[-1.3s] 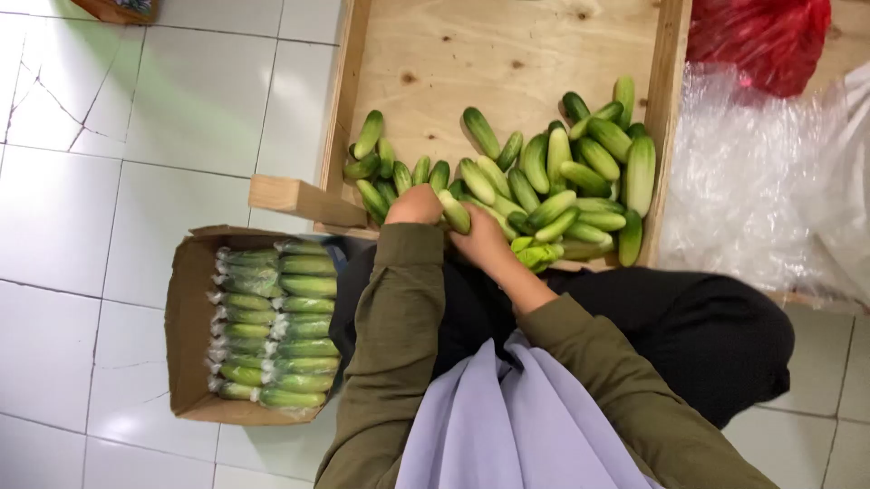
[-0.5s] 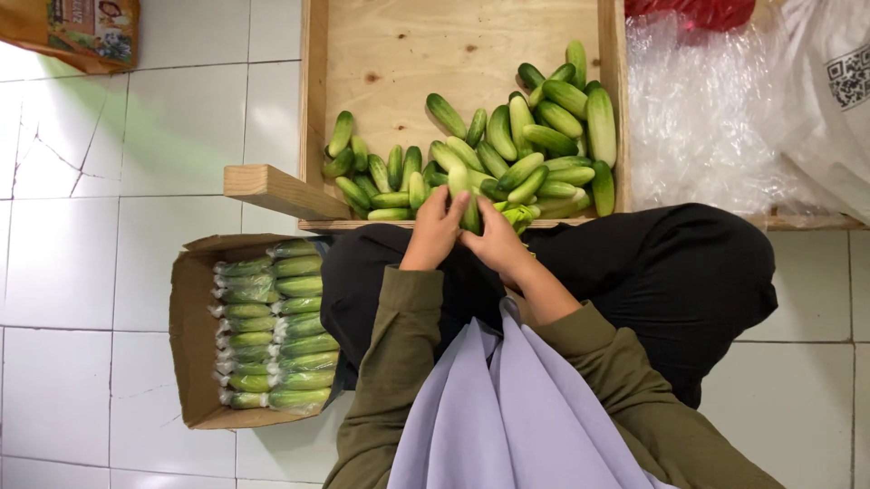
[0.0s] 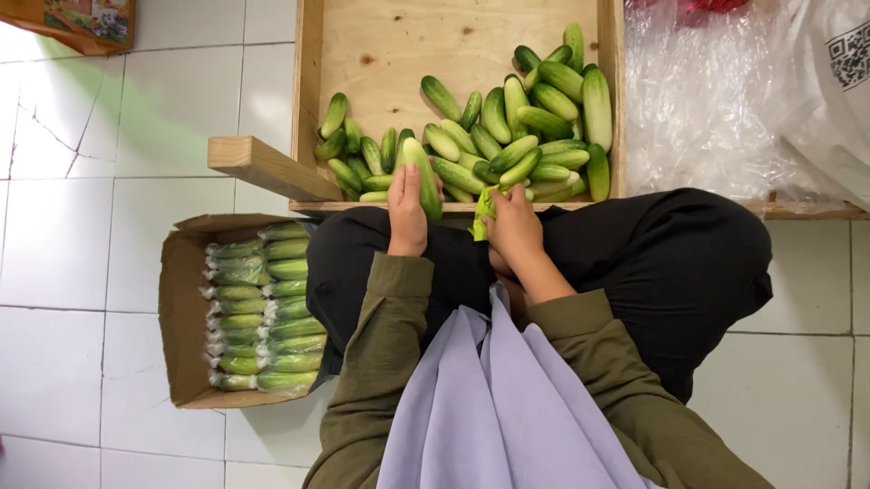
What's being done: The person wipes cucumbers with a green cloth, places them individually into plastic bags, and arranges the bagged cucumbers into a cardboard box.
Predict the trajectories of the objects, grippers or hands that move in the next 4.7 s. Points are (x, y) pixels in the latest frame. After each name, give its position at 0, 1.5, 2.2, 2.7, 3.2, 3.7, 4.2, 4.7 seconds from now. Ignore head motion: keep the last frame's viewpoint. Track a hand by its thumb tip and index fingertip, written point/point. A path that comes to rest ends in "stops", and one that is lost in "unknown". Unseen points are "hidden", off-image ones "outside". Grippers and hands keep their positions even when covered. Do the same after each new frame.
pale green cucumber: (421, 178) (490, 222) (455, 186) (480, 222) (436, 193) (472, 191) (489, 194) (447, 192)
lime green cloth: (485, 213) (498, 169) (449, 223) (489, 183) (444, 228) (481, 200) (512, 182) (491, 200)
left hand: (411, 164)/(433, 164) (495, 207)/(497, 212) (434, 177)/(453, 165) (472, 192)/(483, 182) (417, 177)/(443, 170) (459, 179)/(478, 173) (495, 199)/(492, 173) (423, 168)/(450, 150)
right hand: (483, 221)/(492, 194) (497, 171)/(502, 180) (440, 238)/(442, 191) (490, 186)/(494, 142) (441, 240)/(447, 191) (476, 202)/(495, 165) (504, 155)/(503, 165) (495, 186)/(489, 155)

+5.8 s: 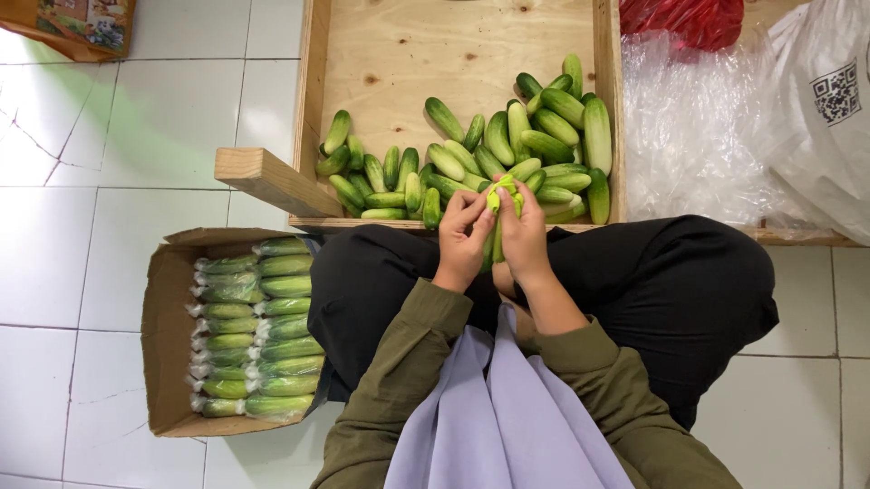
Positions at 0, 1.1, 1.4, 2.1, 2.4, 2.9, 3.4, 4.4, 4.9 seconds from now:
pale green cucumber: (492, 234) (451, 210) (468, 211) (470, 207) (482, 213) (494, 234) (469, 212) (473, 215) (477, 213)
lime green cloth: (504, 198) (467, 236) (477, 227) (475, 238) (483, 229) (507, 212) (473, 232) (480, 229) (490, 221)
left hand: (492, 209)/(490, 185) (439, 200)/(440, 180) (451, 196)/(464, 184) (458, 191)/(463, 175) (462, 191)/(478, 183) (490, 199)/(504, 189) (454, 193)/(466, 173) (469, 194)/(471, 175) (481, 197)/(468, 169)
right hand: (501, 189)/(498, 176) (461, 231)/(467, 204) (471, 221)/(473, 199) (476, 235)/(477, 217) (480, 224)/(489, 199) (515, 190)/(501, 200) (470, 228)/(468, 216) (476, 218)/(474, 213) (484, 212)/(480, 199)

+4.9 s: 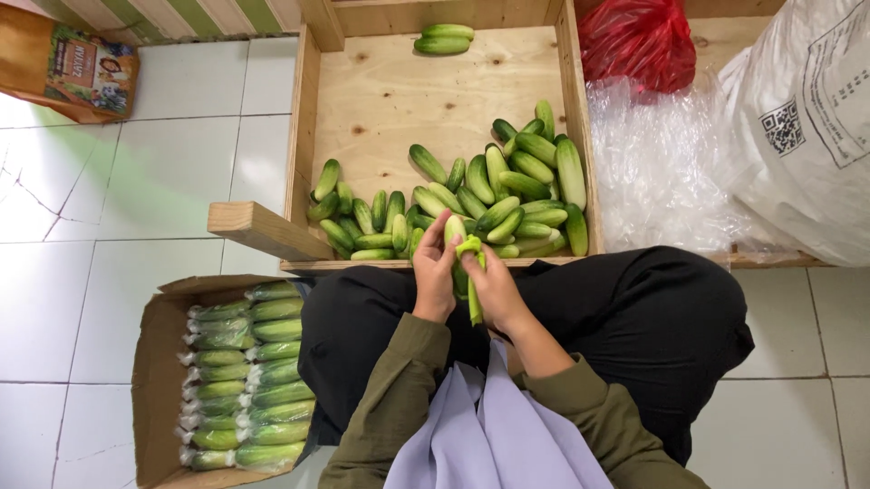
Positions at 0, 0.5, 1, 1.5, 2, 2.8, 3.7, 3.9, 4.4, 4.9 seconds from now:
pale green cucumber: (458, 251) (476, 275) (465, 263) (459, 260) (471, 272) (442, 260) (584, 250) (590, 245) stops
lime green cloth: (472, 258) (491, 252) (468, 253) (465, 255) (480, 245) (504, 232) (517, 231) stops
left hand: (461, 236)/(448, 210) (474, 242)/(485, 231) (455, 235)/(465, 217) (449, 239)/(456, 218) (466, 240)/(478, 220) (417, 236)/(418, 223) (590, 209)/(592, 203) (599, 200)/(609, 187) (596, 200)/(598, 198) (593, 187)/(597, 176)
right hand: (465, 250)/(461, 237) (490, 239)/(490, 225) (471, 257)/(482, 222) (466, 255)/(467, 232) (483, 243)/(486, 220) (500, 241)/(529, 207) (585, 251)/(576, 237) (593, 243)/(581, 232) (595, 239)/(583, 230) (593, 236)/(582, 228)

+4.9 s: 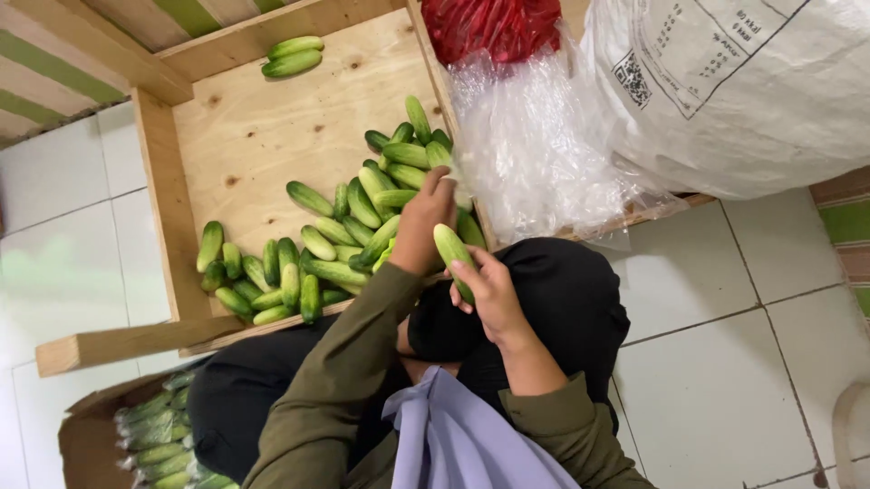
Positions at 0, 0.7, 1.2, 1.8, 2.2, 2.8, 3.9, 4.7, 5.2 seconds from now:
pale green cucumber: (457, 259) (435, 278) (382, 332) (371, 316) (328, 367) (313, 395) (284, 372) (274, 370) (261, 374)
narrow clear plastic bag: (459, 187) (395, 278) (344, 335) (318, 326) (313, 329) (327, 328) (295, 393) (233, 315) (229, 321)
left hand: (452, 200)/(453, 186) (387, 355)/(387, 356) (327, 317)/(330, 309) (320, 335)/(310, 336) (317, 339)/(305, 336) (322, 340)/(308, 333) (310, 373)/(298, 353) (294, 351)/(288, 347) (274, 346)/(275, 356)
right hand: (455, 261)/(450, 248) (417, 296)/(437, 264) (365, 354)/(378, 311) (371, 341)/(385, 292) (325, 384)/(336, 356) (310, 405)/(315, 384) (273, 376)/(268, 370) (305, 384)/(307, 317) (332, 364)/(333, 356)

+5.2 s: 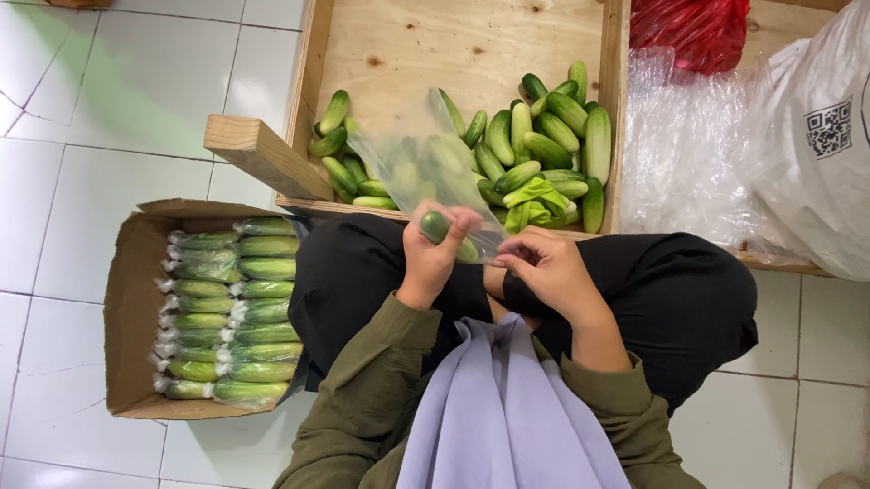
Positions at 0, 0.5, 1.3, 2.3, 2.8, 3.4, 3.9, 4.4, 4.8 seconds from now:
pale green cucumber: (447, 235) (440, 232) (486, 251) (442, 240) (441, 234) (437, 234) (454, 223) (457, 243) (459, 266)
narrow clear plastic bag: (428, 177) (418, 178) (522, 225) (403, 191) (385, 170) (387, 184) (416, 175) (427, 195) (453, 201)
left hand: (478, 214)/(463, 225) (457, 202)/(449, 217) (519, 255)/(505, 253) (435, 195)/(443, 210) (407, 184)/(435, 201) (402, 186)/(421, 199) (451, 200)/(458, 187) (447, 201)/(459, 200) (463, 212)/(475, 232)
right hand: (494, 258)/(498, 251) (508, 260)/(505, 250) (573, 154)/(570, 153) (472, 254)/(468, 242) (457, 263)/(456, 234) (445, 264)/(430, 249) (479, 247)/(485, 226) (482, 259)/(481, 240) (492, 244)/(489, 219)

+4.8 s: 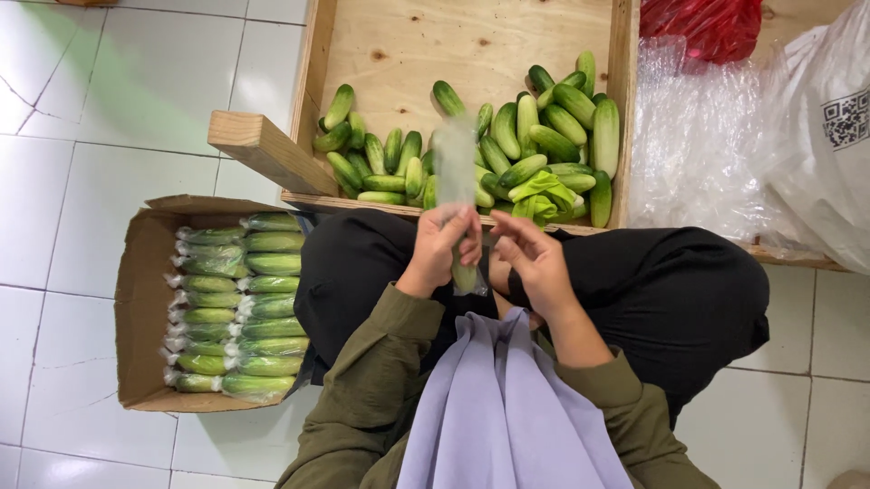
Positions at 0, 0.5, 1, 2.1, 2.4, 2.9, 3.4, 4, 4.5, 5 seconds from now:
pale green cucumber: (464, 262) (474, 277) (469, 297) hidden hidden (526, 273) (489, 230) (494, 214) stops
narrow clear plastic bag: (458, 197) (514, 225) (521, 247) (536, 245) (530, 242) (517, 257) (482, 226) (487, 213) stops
left hand: (468, 208)/(480, 228) (516, 246)/(508, 269) (517, 265)/(492, 286) (528, 265)/(522, 252) (518, 247)/(511, 242) (502, 227)/(497, 216) (455, 200)/(453, 206) (457, 194)/(453, 199) (457, 194)/(451, 207) (463, 194)/(455, 206)
right hand: (497, 240)/(494, 214) (519, 204)/(517, 201) (508, 290)/(479, 220) (564, 237)/(567, 231) (560, 237)/(564, 229) (517, 205)/(522, 199) (450, 236)/(448, 227) (465, 222)/(469, 223) (468, 228)/(472, 233) (468, 231)/(465, 222)

